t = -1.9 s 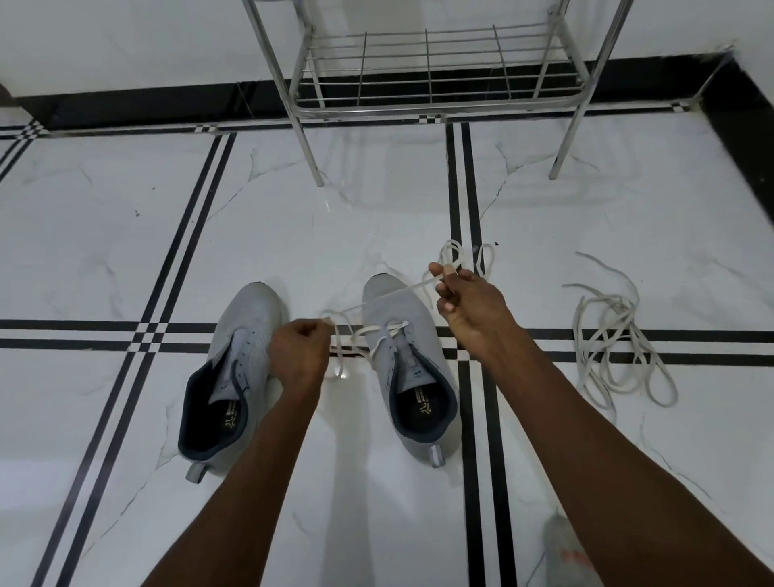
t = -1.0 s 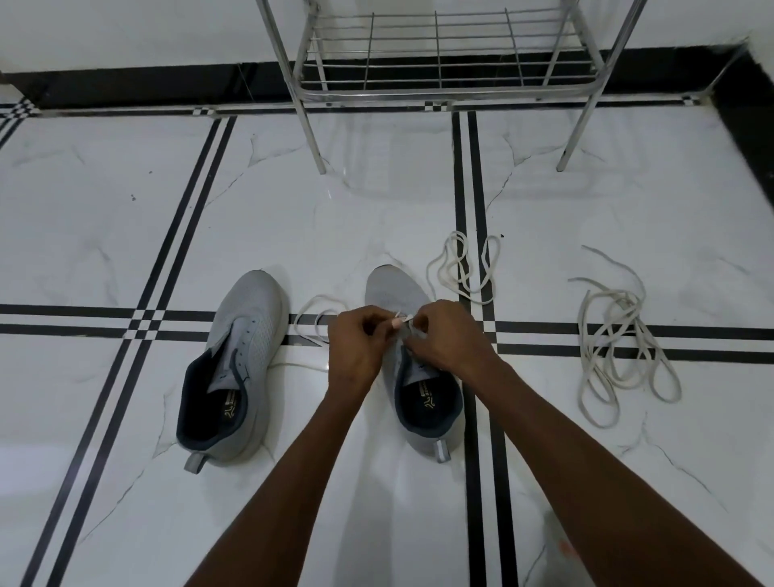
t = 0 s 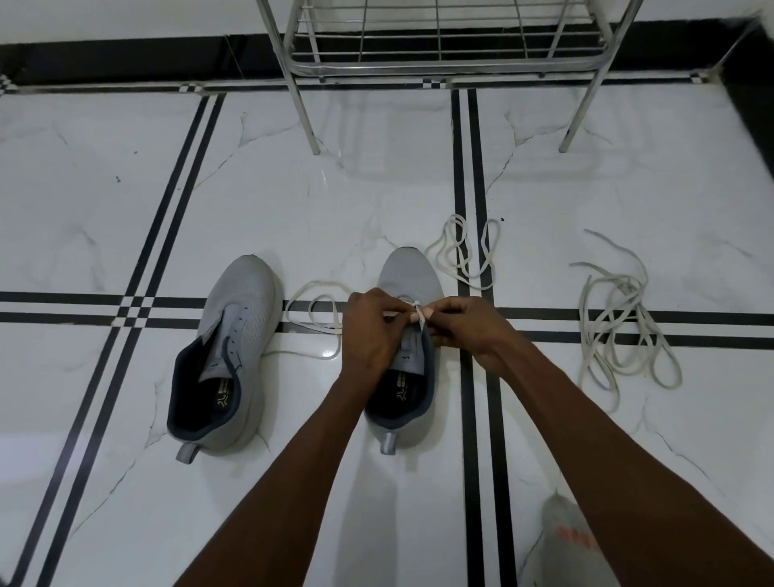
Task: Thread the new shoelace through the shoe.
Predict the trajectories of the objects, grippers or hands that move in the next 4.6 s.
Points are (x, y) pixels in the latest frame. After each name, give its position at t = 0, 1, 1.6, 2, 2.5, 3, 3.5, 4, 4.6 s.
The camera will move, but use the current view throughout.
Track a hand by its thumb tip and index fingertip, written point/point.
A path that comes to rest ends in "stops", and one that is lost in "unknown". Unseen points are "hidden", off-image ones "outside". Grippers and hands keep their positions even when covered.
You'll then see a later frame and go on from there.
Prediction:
white shoelace: (405, 312) (404, 305) (411, 306) (412, 306) (417, 308) (404, 310) (392, 314) (431, 310) (454, 280)
left hand: (415, 312)/(414, 306) (409, 315)/(413, 336) (407, 318)/(410, 333) (404, 317)/(408, 336) (409, 322)/(412, 338) (372, 316)/(375, 299) (311, 322)/(320, 336) (428, 309)/(432, 295) (439, 276)/(446, 275)
right hand: (425, 311)/(422, 316) (421, 313)/(419, 314) (426, 313)/(424, 322) (427, 316)/(423, 302) (440, 318)/(441, 287) (436, 317)/(438, 317) (434, 317)/(436, 322) (452, 310)/(457, 319) (470, 274)/(481, 275)

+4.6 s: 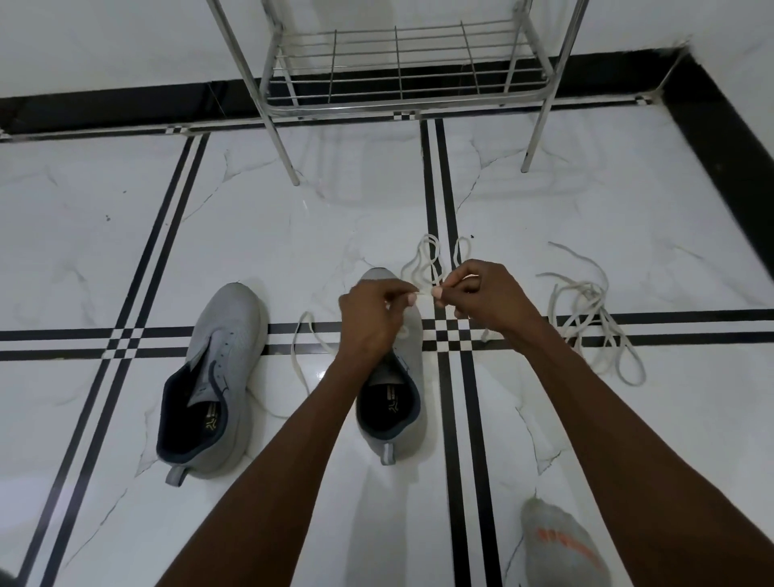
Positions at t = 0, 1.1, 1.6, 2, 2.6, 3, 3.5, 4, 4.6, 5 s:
white shoelace: (423, 295) (394, 313) (380, 323) (380, 322) (371, 331) (369, 334) (373, 327) (361, 335) (357, 335) (377, 329)
left hand: (409, 292)/(417, 291) (370, 322)/(369, 327) (373, 320)/(362, 320) (387, 348)/(369, 333) (358, 338)/(368, 346) (359, 335)/(370, 343) (364, 337)/(366, 336) (308, 351)/(319, 355) (313, 340)/(322, 343) (369, 338)/(376, 336)
right hand: (436, 289)/(447, 290) (443, 253)/(433, 266) (379, 317)/(382, 316) (398, 326)/(393, 327) (381, 334)/(380, 336) (377, 335)/(375, 340) (381, 330)/(386, 336) (386, 339)/(380, 342) stops

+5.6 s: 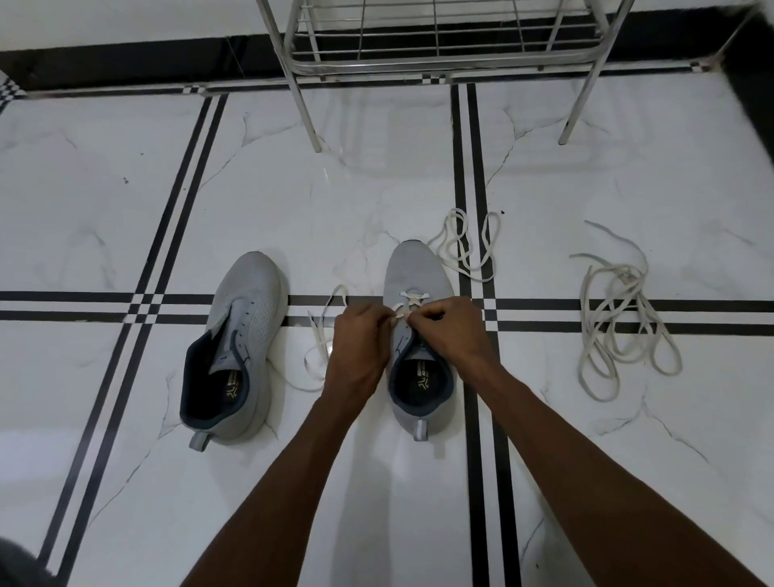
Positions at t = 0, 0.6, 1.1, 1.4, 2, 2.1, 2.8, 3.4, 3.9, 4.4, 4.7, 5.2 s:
white shoelace: (403, 309) (384, 316) (392, 311) (388, 270) (377, 270) (379, 280) (378, 264) (368, 259) (394, 289) (412, 304) stops
left hand: (388, 319)/(393, 319) (351, 314)/(354, 326) (390, 314)/(384, 324) (339, 259)/(342, 287) (353, 270)/(359, 285) (361, 274)/(370, 286) (318, 268)/(326, 291) (304, 255)/(308, 275) (374, 261)/(376, 263) (417, 316)/(420, 313) (421, 314)/(421, 311) (426, 311)/(425, 312)
right hand: (412, 314)/(408, 315) (415, 316)/(411, 321) (411, 307)/(419, 289) (434, 273)/(425, 274) (405, 272)/(412, 259) (397, 309)/(412, 282) (425, 255)/(424, 244) (404, 255)/(398, 257) (414, 293)/(430, 270) (430, 327)/(439, 328) (441, 317)/(437, 314) (438, 312)/(430, 312)

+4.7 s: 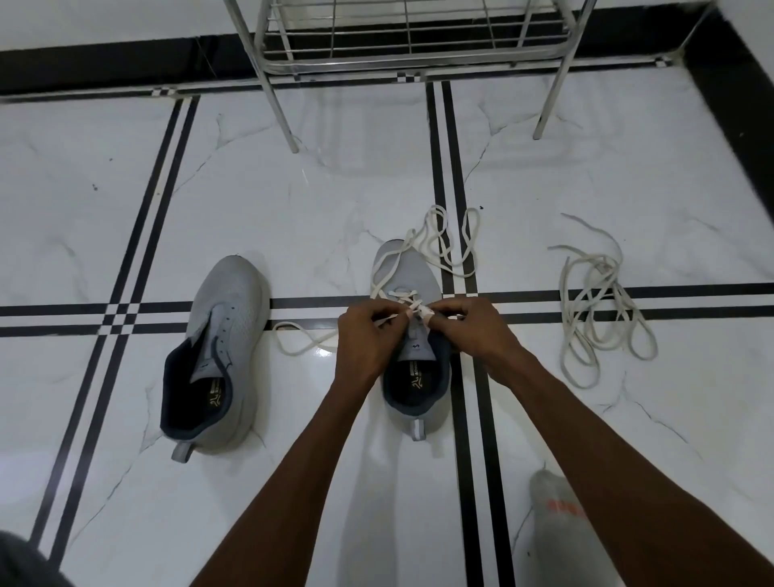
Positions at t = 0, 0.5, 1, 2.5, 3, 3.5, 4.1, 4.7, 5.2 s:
grey sneaker: (412, 336) (408, 337) (405, 337) (401, 332) (394, 335) stops
white shoelace: (402, 303) (398, 301) (393, 295) (406, 307) (403, 310) (418, 292) (409, 278) (408, 277) (383, 293)
left hand: (405, 311)/(405, 307) (410, 308)/(408, 308) (419, 305)/(417, 328) (399, 314)/(404, 327) (391, 317)/(395, 327) (411, 289)/(411, 290) (387, 262)/(377, 240) (401, 273)/(396, 267) (399, 345)/(382, 322)
right hand: (425, 312)/(420, 310) (421, 308)/(413, 309) (420, 302)/(416, 307) (479, 321)/(479, 326) (479, 310)/(474, 316) (427, 289)/(438, 287) (459, 273)/(453, 273) (442, 268)/(426, 269) (400, 283)/(408, 286)

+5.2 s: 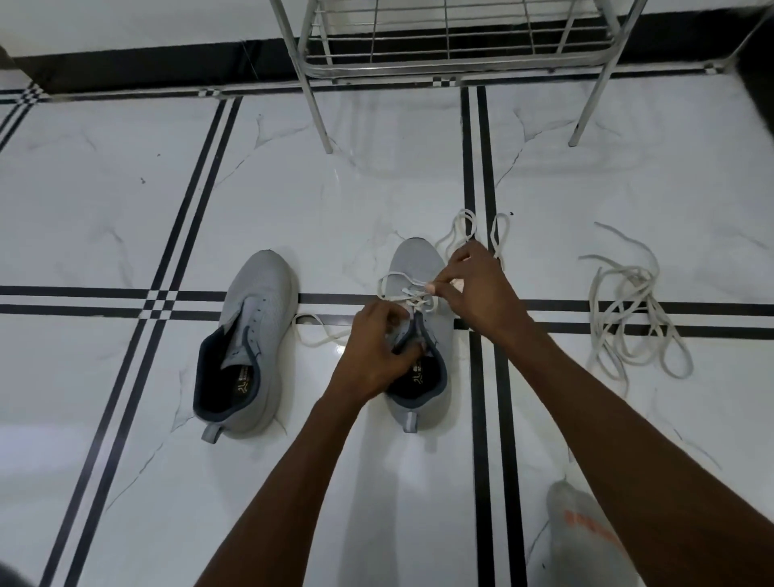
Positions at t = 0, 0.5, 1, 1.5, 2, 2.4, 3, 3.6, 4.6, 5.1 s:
white shoelace: (409, 294) (399, 309) (403, 305) (406, 302) (401, 308) (412, 304) (416, 305) (409, 310) (408, 287) (413, 283)
left hand: (422, 346)/(407, 323) (391, 324)/(392, 318) (391, 320)/(397, 318) (395, 322)/(398, 319) (349, 321)/(358, 324) (408, 317)/(409, 313) (406, 317)/(411, 315) (391, 323)/(396, 325) (389, 272)/(400, 284) (408, 247)/(416, 248)
right hand: (427, 285)/(434, 289) (411, 311)/(405, 310) (408, 320)/(410, 326) (416, 315)/(426, 313) (423, 315)/(421, 320) (414, 316)/(414, 317) (417, 314)/(414, 316) (424, 317)/(423, 325) (455, 234)/(445, 232) (427, 260)/(410, 265)

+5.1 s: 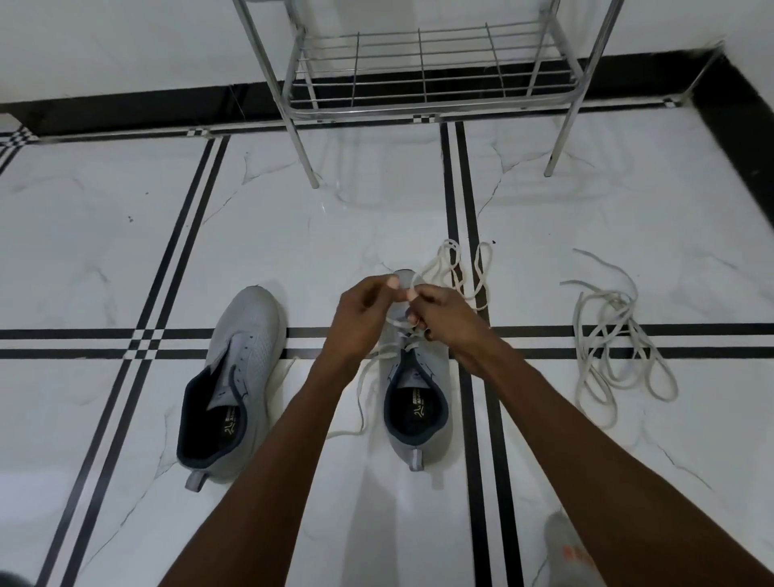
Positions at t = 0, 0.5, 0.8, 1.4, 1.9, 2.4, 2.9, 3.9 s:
grey sneaker: (414, 367) (414, 367) (414, 366) (414, 361) (413, 360) (411, 363) (411, 359) (402, 354)
white shoelace: (399, 315) (395, 316) (402, 328) (410, 337) (412, 338) stops
left hand: (393, 280)/(400, 280) (389, 264)/(401, 263) (381, 311)/(381, 310) (407, 336)/(408, 337) (414, 345)/(411, 344) (415, 351)/(411, 351) (428, 344)/(421, 356) (402, 348)/(405, 360)
right hand: (412, 291)/(396, 297) (400, 315)/(399, 308) (407, 363)/(422, 357) (432, 347)/(429, 350) (434, 345)/(428, 353) (432, 349)/(427, 351) (433, 341)/(427, 345) (490, 353)/(485, 345)

